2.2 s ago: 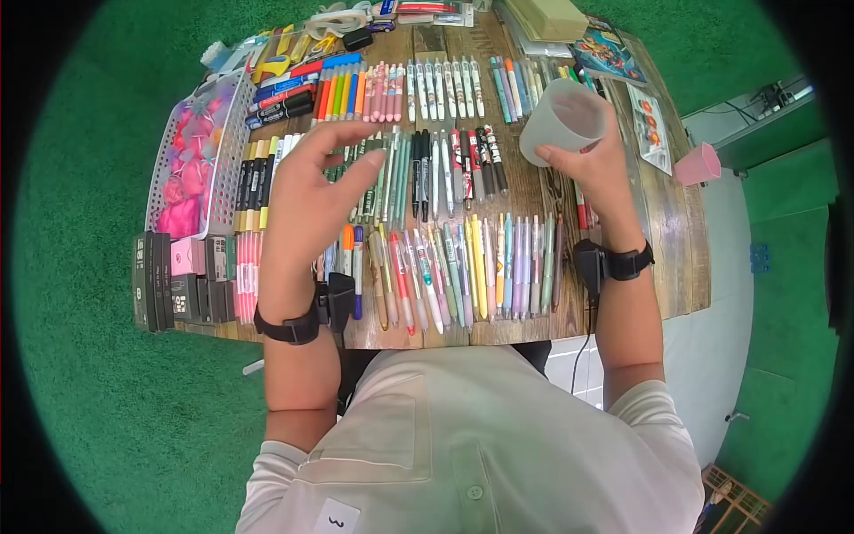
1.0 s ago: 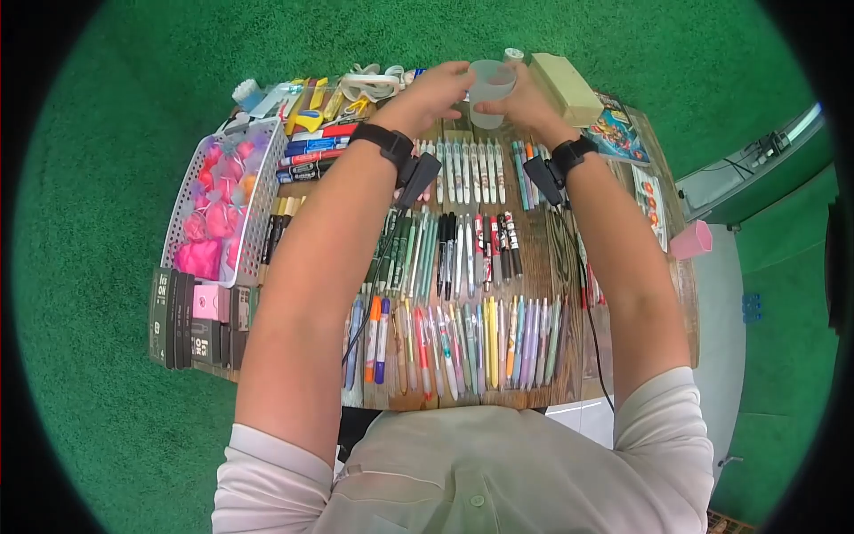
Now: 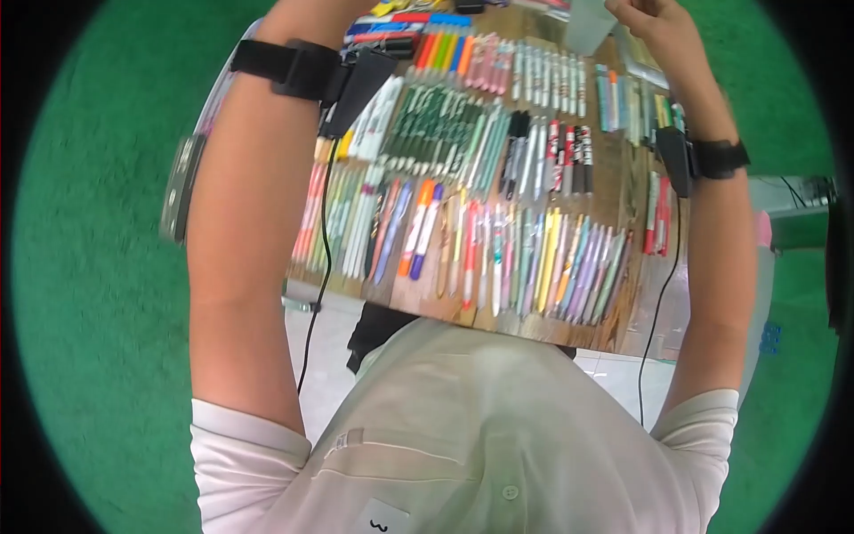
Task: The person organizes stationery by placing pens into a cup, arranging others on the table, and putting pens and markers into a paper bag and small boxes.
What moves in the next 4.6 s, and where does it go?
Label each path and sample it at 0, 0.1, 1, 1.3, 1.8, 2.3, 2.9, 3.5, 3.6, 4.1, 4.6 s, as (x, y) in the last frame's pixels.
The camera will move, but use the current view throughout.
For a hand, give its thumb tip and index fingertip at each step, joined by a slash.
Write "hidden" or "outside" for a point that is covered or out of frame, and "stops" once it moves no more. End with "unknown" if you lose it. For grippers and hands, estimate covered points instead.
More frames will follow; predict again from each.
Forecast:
bunch of white pens with purple bands: (360, 227) (360, 227) (360, 227) (360, 227) (360, 227) (360, 227) (361, 229) (365, 214) stops

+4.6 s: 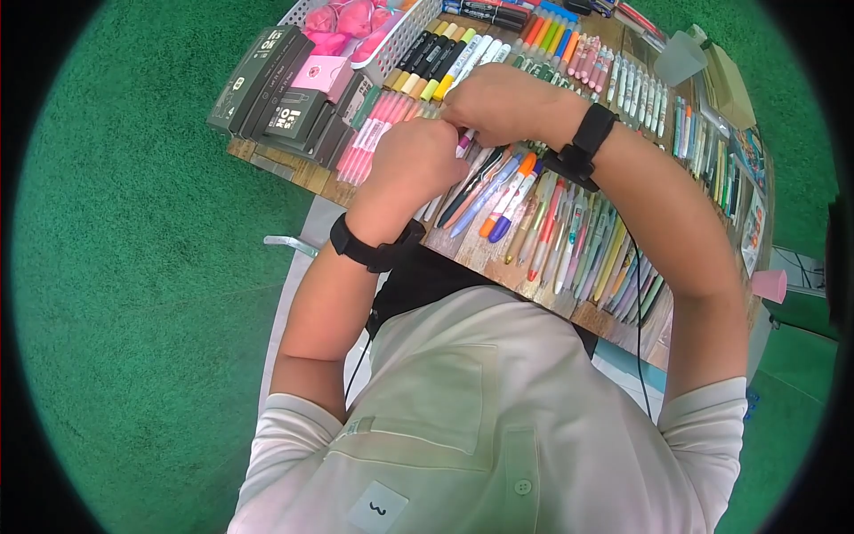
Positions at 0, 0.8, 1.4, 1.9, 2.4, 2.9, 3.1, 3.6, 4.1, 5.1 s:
bunch of white pens with purple bands: (456, 156) (452, 152) (449, 139) (461, 117) (475, 111) (471, 107) (474, 87) (703, 13) (719, 38) (693, 58)
left hand: (454, 165)/(440, 157) (454, 159)/(436, 152) (453, 147)/(436, 139) (465, 121)/(458, 111) (474, 117)/(475, 111) (479, 114)/(483, 107) (485, 105)/(490, 91) (711, 16)/(705, 11) (731, 39)/(727, 35) (699, 22)/(691, 10)
right hand: (487, 129)/(467, 123) (489, 131)/(469, 119) (468, 125)/(460, 110) (464, 94)/(467, 80) (475, 95)/(475, 74) (468, 99)/(463, 70) (471, 77)/(468, 55) outside (723, 12)/(727, 13) (716, 18)/(716, 20)

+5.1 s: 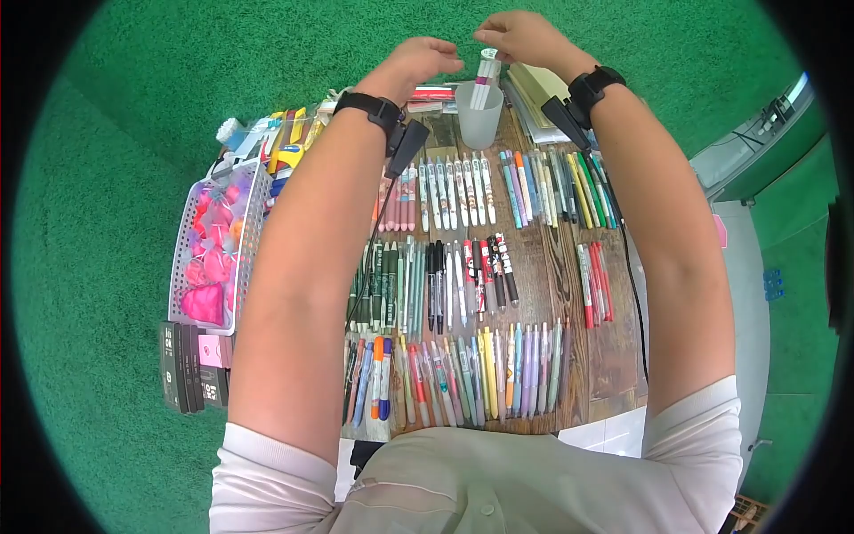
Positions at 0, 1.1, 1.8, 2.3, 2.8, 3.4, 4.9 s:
bunch of gray-green pens: (313, 390) (313, 390) (317, 378) (317, 376) (317, 370) (315, 365) (301, 346)
left hand: (465, 63)/(457, 49) (256, 362)/(250, 354) (321, 386)/(305, 379) (317, 383)/(296, 376) (324, 382)/(303, 376) (322, 381)/(302, 375) (315, 356)/(310, 354)
right hand: (478, 38)/(484, 37) (297, 329)/(293, 317) (321, 344)/(306, 342) (319, 344)/(302, 341) (320, 343)/(306, 342) (321, 345)/(302, 345) (291, 375)/(275, 365)

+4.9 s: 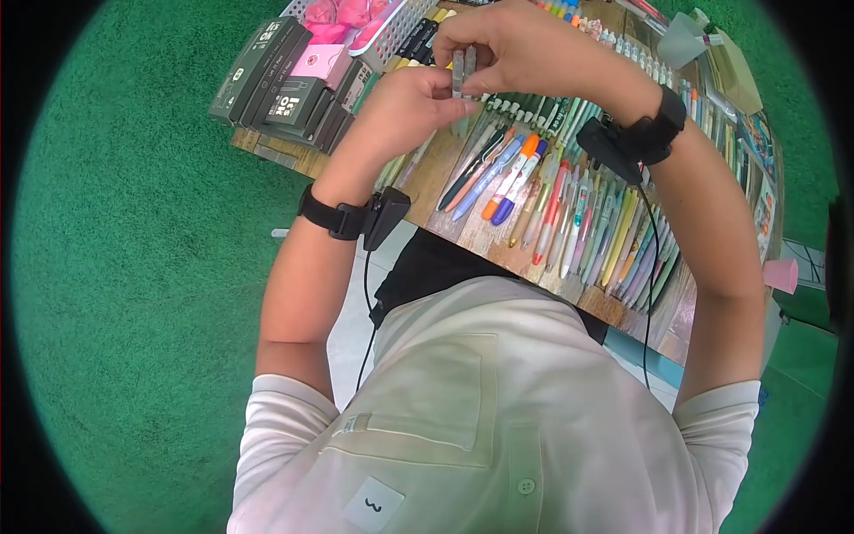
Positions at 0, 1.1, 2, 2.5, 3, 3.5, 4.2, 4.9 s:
bunch of gray-green pens: (463, 88) outside (683, 25) stops
bunch of pale yellow-green pens: (404, 167) (404, 167) (404, 167) (404, 167) (404, 167) (426, 139) (437, 143) (432, 109)

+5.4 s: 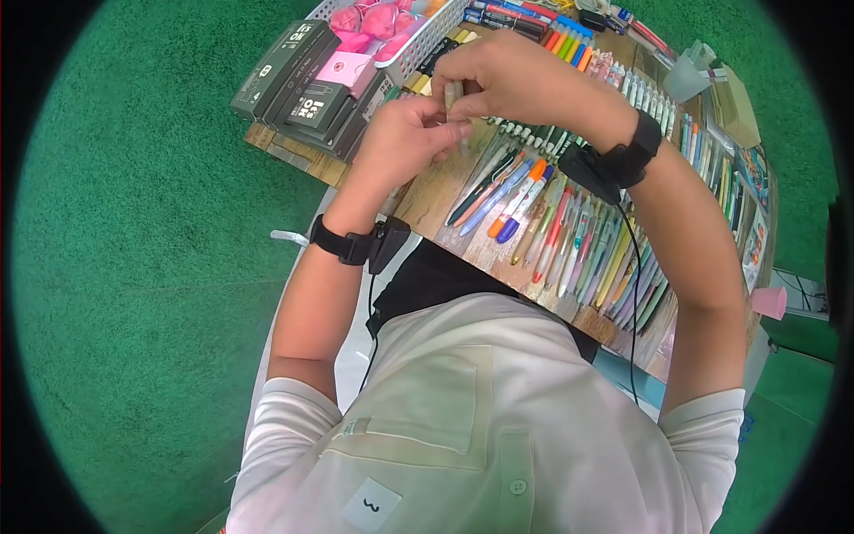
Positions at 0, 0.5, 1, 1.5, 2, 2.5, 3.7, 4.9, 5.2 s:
bunch of pale yellow-green pens: (452, 115) (454, 110) (471, 94) (726, 39) (719, 64) (712, 70) stops
bunch of pale orange and green pens: (428, 149) (428, 149) (428, 149) (428, 149) hidden hidden (417, 149) (443, 126) (449, 120)
left hand: (465, 132)/(456, 128) (467, 126)/(456, 119) (491, 111)/(482, 97) (720, 32)/(710, 21) (717, 63)/(713, 50) (675, 5)/outside (406, 155)/(397, 141) (433, 157)/(423, 141) (455, 146)/(445, 137)
right hand: (459, 111)/(447, 93) (453, 103)/(450, 85) (487, 91)/(482, 75) (737, 20)/(733, 10) (724, 47)/(725, 39) (760, 47)/(758, 43) (456, 120)/(440, 111) (470, 117)/(459, 96) (458, 113)/(452, 90)

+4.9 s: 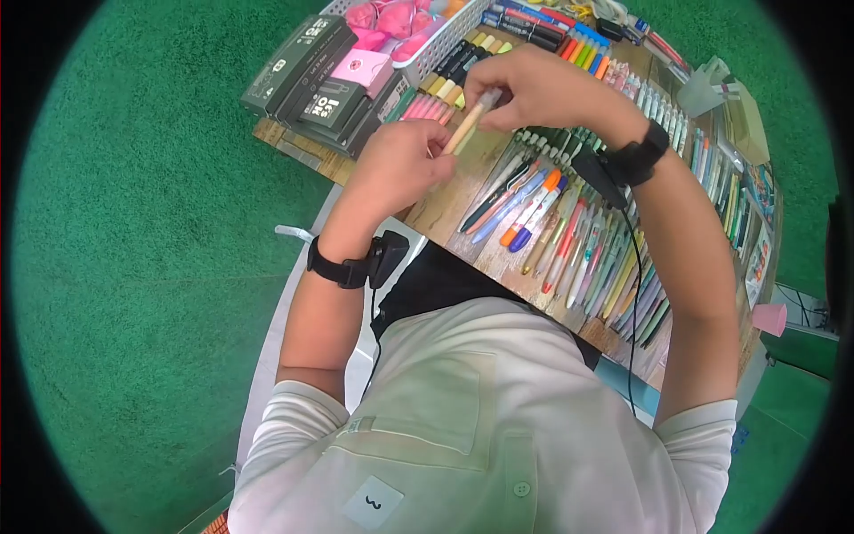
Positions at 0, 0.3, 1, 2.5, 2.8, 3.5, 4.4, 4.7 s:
bunch of pale orange and green pens: (462, 132) (469, 127) (475, 127) (725, 85) (725, 85) hidden hidden hidden
bunch of pink pens: (432, 113) (432, 113) (432, 113) (432, 113) (432, 113) (432, 113) (436, 165) (447, 159)
left hand: (449, 163)/(440, 146) (473, 154)/(462, 143) (475, 142)/(475, 135) (725, 65)/(731, 44) (716, 10)/(719, 2) (413, 118)/(408, 107) (428, 173)/(422, 165) (437, 173)/(430, 162)
right hand: (490, 126)/(480, 103) (479, 121)/(474, 97) (474, 114)/(470, 89) (741, 74)/(742, 68) (775, 69)/(773, 64) (485, 96)/(479, 85) (474, 153)/(459, 138) (479, 149)/(460, 135)

